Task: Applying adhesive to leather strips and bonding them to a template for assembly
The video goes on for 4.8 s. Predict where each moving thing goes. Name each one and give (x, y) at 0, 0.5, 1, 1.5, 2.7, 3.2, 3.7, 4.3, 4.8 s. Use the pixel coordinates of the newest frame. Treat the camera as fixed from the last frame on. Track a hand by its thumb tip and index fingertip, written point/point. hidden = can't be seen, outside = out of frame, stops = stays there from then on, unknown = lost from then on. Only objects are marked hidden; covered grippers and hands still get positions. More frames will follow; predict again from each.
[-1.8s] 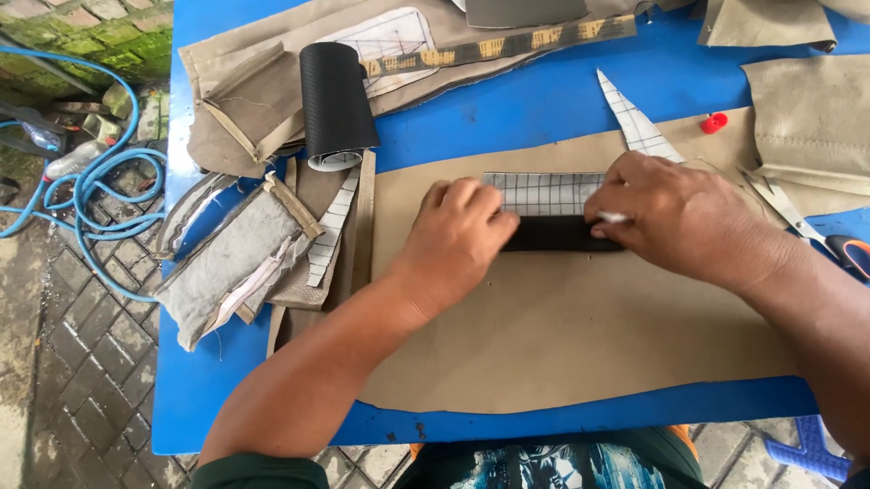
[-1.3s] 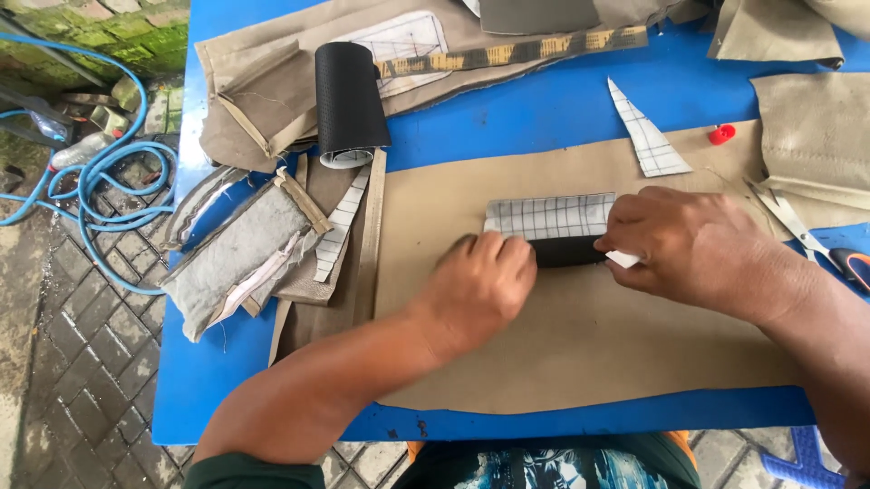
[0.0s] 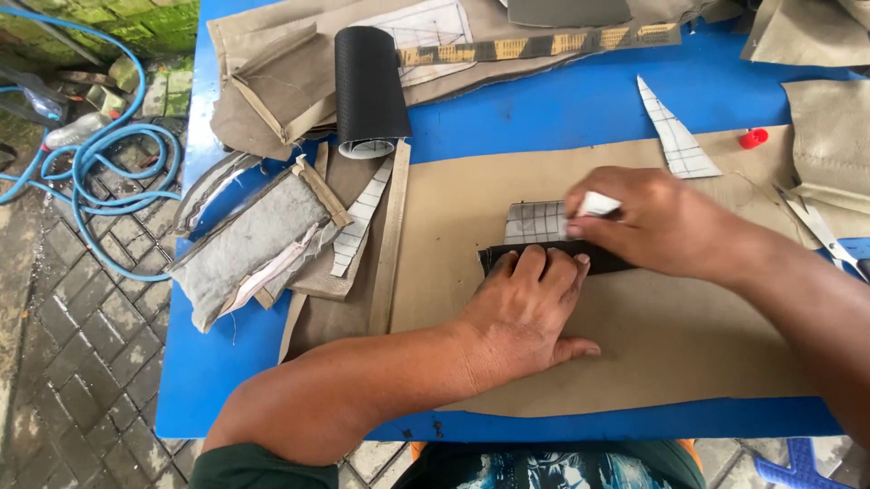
black leather sheet with white grid backing: (555, 242) (592, 232) (582, 214) (575, 214) (592, 212) (600, 235) (589, 205) (567, 187) (574, 190)
small white glue tube: (594, 206) (652, 230) (631, 213) (652, 175) (635, 169) (638, 182) (703, 94) (627, 281) (648, 268)
left hand: (597, 351)/(580, 252) (547, 258)/(578, 240) (564, 256)/(557, 214) (594, 329)/(573, 219) (574, 251)/(561, 194) (565, 250)/(569, 260) (555, 300)/(561, 285) (545, 282)/(577, 281) (509, 305)/(499, 291)
right hand: (572, 233)/(568, 214) (628, 279)/(625, 237) (637, 209)/(617, 199) (629, 180)/(612, 174) (619, 179)/(608, 173) (619, 200)/(617, 190) (663, 94)/(666, 103) (634, 298)/(648, 304) (659, 282)/(657, 284)

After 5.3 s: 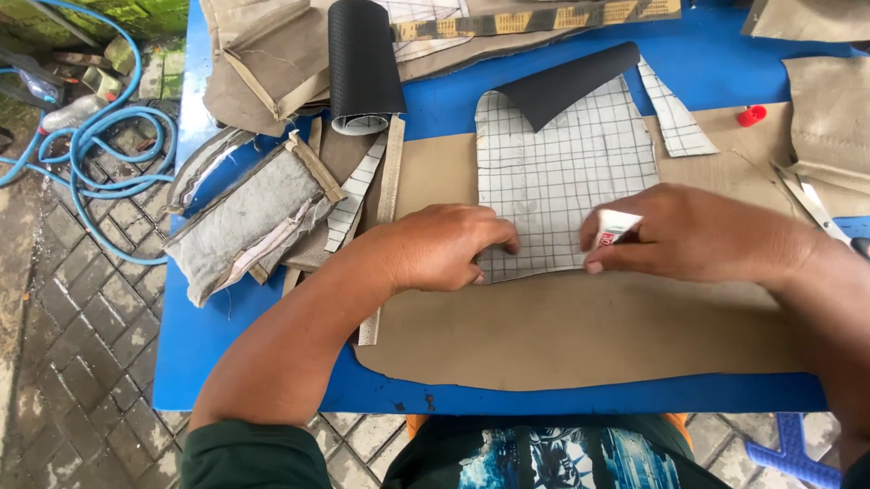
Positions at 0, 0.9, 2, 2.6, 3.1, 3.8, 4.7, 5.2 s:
black leather sheet with white grid backing: (565, 170) (564, 167) (565, 158) (561, 152) (578, 178) (579, 175) (584, 152) (582, 162)
small white glue tube: (610, 231) (585, 247) (641, 231) (644, 229) (641, 263) (648, 225) (551, 217) (707, 242)
left hand: (478, 279)/(511, 255) (472, 273)/(519, 237) (506, 256)/(502, 258) (506, 252)/(504, 245) (546, 311)/(557, 248) (581, 376)/(573, 260) (580, 380)/(592, 263) (585, 374)/(595, 268)
right hand: (584, 267)/(585, 264) (569, 276)/(562, 269) (639, 276)/(638, 252) (644, 248)/(632, 224) (642, 288)/(632, 266) (626, 250)/(630, 256) (525, 239)/(524, 226) (688, 251)/(674, 262)

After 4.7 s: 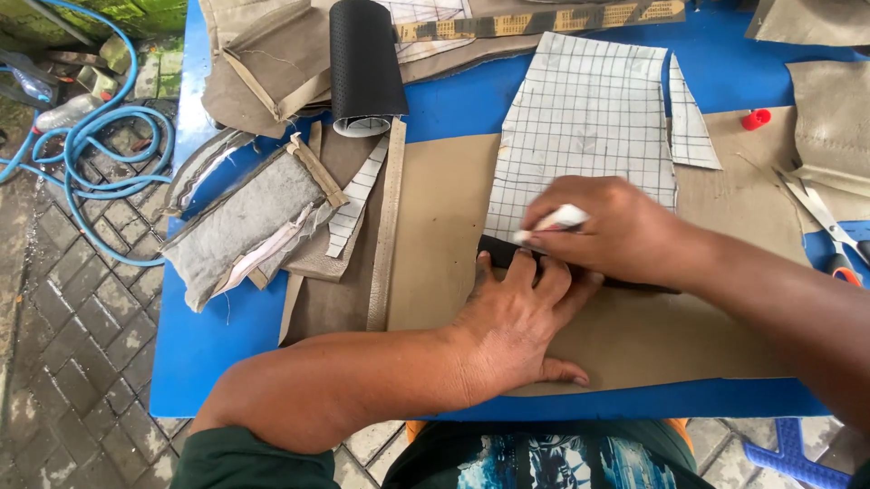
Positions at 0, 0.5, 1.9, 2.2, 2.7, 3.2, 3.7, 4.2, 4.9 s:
black leather sheet with white grid backing: (587, 156) (585, 166) (584, 150) (584, 154) (585, 139) (581, 153) (592, 152) (595, 143) (581, 165)
small white glue tube: (555, 221) (711, 248) (658, 258) (695, 213) (534, 188) (670, 209) (695, 215) (669, 243) (672, 242)
left hand: (583, 386)/(595, 268) (588, 380)/(598, 273) (580, 330)/(581, 233) (590, 361)/(584, 241) (584, 357)/(579, 249) (589, 350)/(592, 235) (583, 331)/(594, 238) (525, 236)/(544, 215) (526, 252)/(537, 237)
right hand: (528, 244)/(527, 231) (692, 257)/(678, 267) (636, 262)/(633, 245) (679, 217)/(644, 207) (509, 203)/(507, 187) (649, 223)/(642, 223) (676, 240)/(653, 244) (638, 239)/(631, 224) (647, 259)/(639, 226)

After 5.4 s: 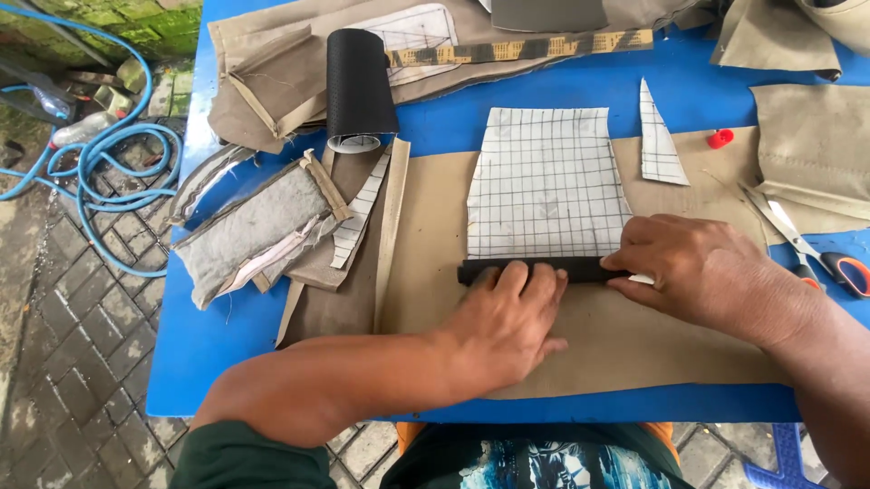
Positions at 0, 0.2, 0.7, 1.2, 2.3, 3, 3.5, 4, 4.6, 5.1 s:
black leather sheet with white grid backing: (546, 196) (547, 195) (540, 191) (537, 189) (547, 178) (545, 182) (540, 164) (550, 179) (551, 170) (543, 172)
small white glue tube: (642, 280) (680, 241) (585, 220) (574, 220) (611, 238) (633, 188) (494, 205) (658, 189) (619, 203) (607, 235)
left hand: (565, 343)/(562, 271) (577, 366)/(559, 270) (580, 374)/(554, 275) (577, 364)/(565, 265) (502, 243)/(517, 260) (567, 373)/(562, 266) (556, 374)/(559, 269) (565, 344)/(561, 252) (503, 210)/(510, 200) (488, 226)/(503, 225)
right hand: (613, 281)/(612, 267) (637, 252)/(621, 235) (556, 241)/(550, 221) (550, 244)/(550, 240) (621, 242)/(606, 228) (613, 199)/(607, 196) (476, 225)/(471, 208) (628, 211)/(634, 208) (601, 216)/(598, 192) (597, 238)/(594, 218)

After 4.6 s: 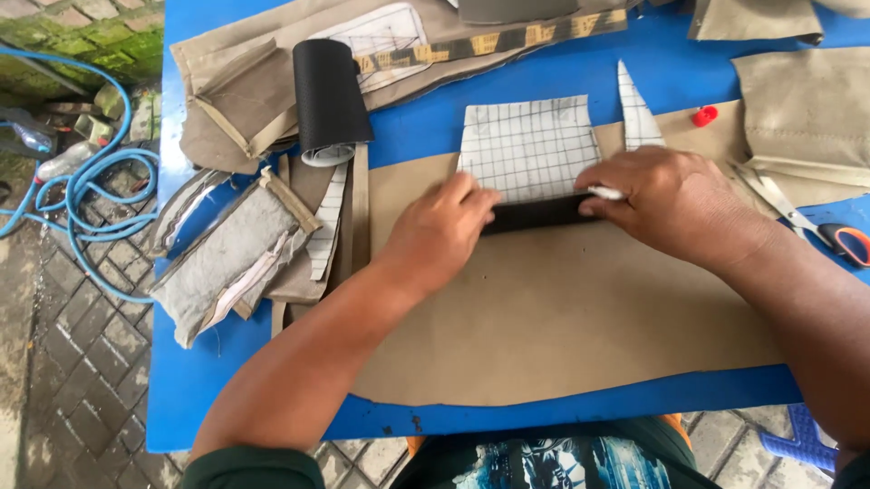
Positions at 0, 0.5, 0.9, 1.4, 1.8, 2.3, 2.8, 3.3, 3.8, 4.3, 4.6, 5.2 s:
black leather sheet with white grid backing: (531, 166) (524, 169) (521, 197) (517, 200) (505, 184) (526, 195) (525, 177) (533, 216) (525, 223) (516, 220) (527, 223) (535, 209)
small white glue tube: (605, 193) (595, 227) (606, 204) (565, 183) (490, 208) (622, 171) (587, 194) (610, 245) (572, 195) (485, 222) (569, 194) (606, 222)
left hand: (487, 212)/(492, 202) (474, 229)/(488, 227) (567, 330)/(530, 243) (574, 338)/(533, 250) (556, 332)/(529, 265) (560, 303)/(550, 229) (484, 215)/(498, 230) (514, 266)/(542, 246) (577, 373)/(566, 276) (571, 368)/(565, 283) (575, 375)/(566, 276) (523, 271)/(564, 238)
right hand: (588, 208)/(582, 183) (586, 231)/(581, 211) (575, 228)/(570, 203) (550, 202)/(541, 186) (476, 229)/(471, 214) (607, 193)/(596, 179) (587, 192)/(578, 189) (620, 246)/(599, 236) (570, 230)/(557, 211) (472, 242)/(463, 223) (553, 223)/(557, 218) (598, 240)/(583, 226)

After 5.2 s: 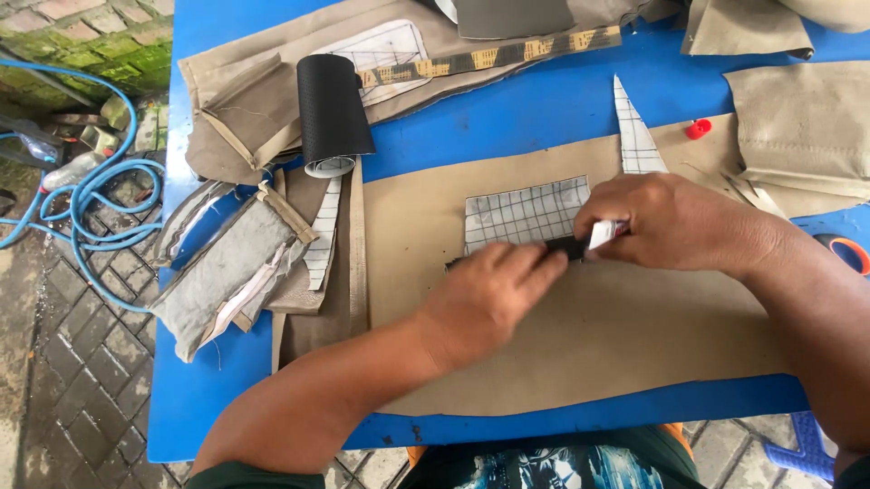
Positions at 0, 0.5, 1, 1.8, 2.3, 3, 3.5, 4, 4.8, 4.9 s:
black leather sheet with white grid backing: (533, 223) (537, 214) (498, 226) (539, 213) (540, 205) (540, 200) (541, 201) (542, 199) (523, 193) (528, 176)
small white glue tube: (602, 235) (611, 165) (512, 194) (620, 149) (585, 188) (574, 165) (577, 176) (594, 159) (579, 193) (587, 179)
left hand: (522, 284)/(561, 251) (558, 303)/(538, 224) (565, 337)/(535, 236) (551, 304)/(537, 228) (497, 225)/(526, 208) (484, 200)/(502, 174) (490, 203)/(491, 204) (486, 194)/(486, 187) (486, 167)/(474, 110) (500, 196)/(479, 124)
right hand: (595, 253)/(580, 239) (602, 188)/(590, 167) (499, 214)/(496, 195) (615, 167)/(611, 159) (580, 207)/(569, 190) (574, 183)/(570, 169) (572, 197)/(578, 177) (577, 172)/(584, 155) (566, 215)/(562, 143) (571, 199)/(573, 133)

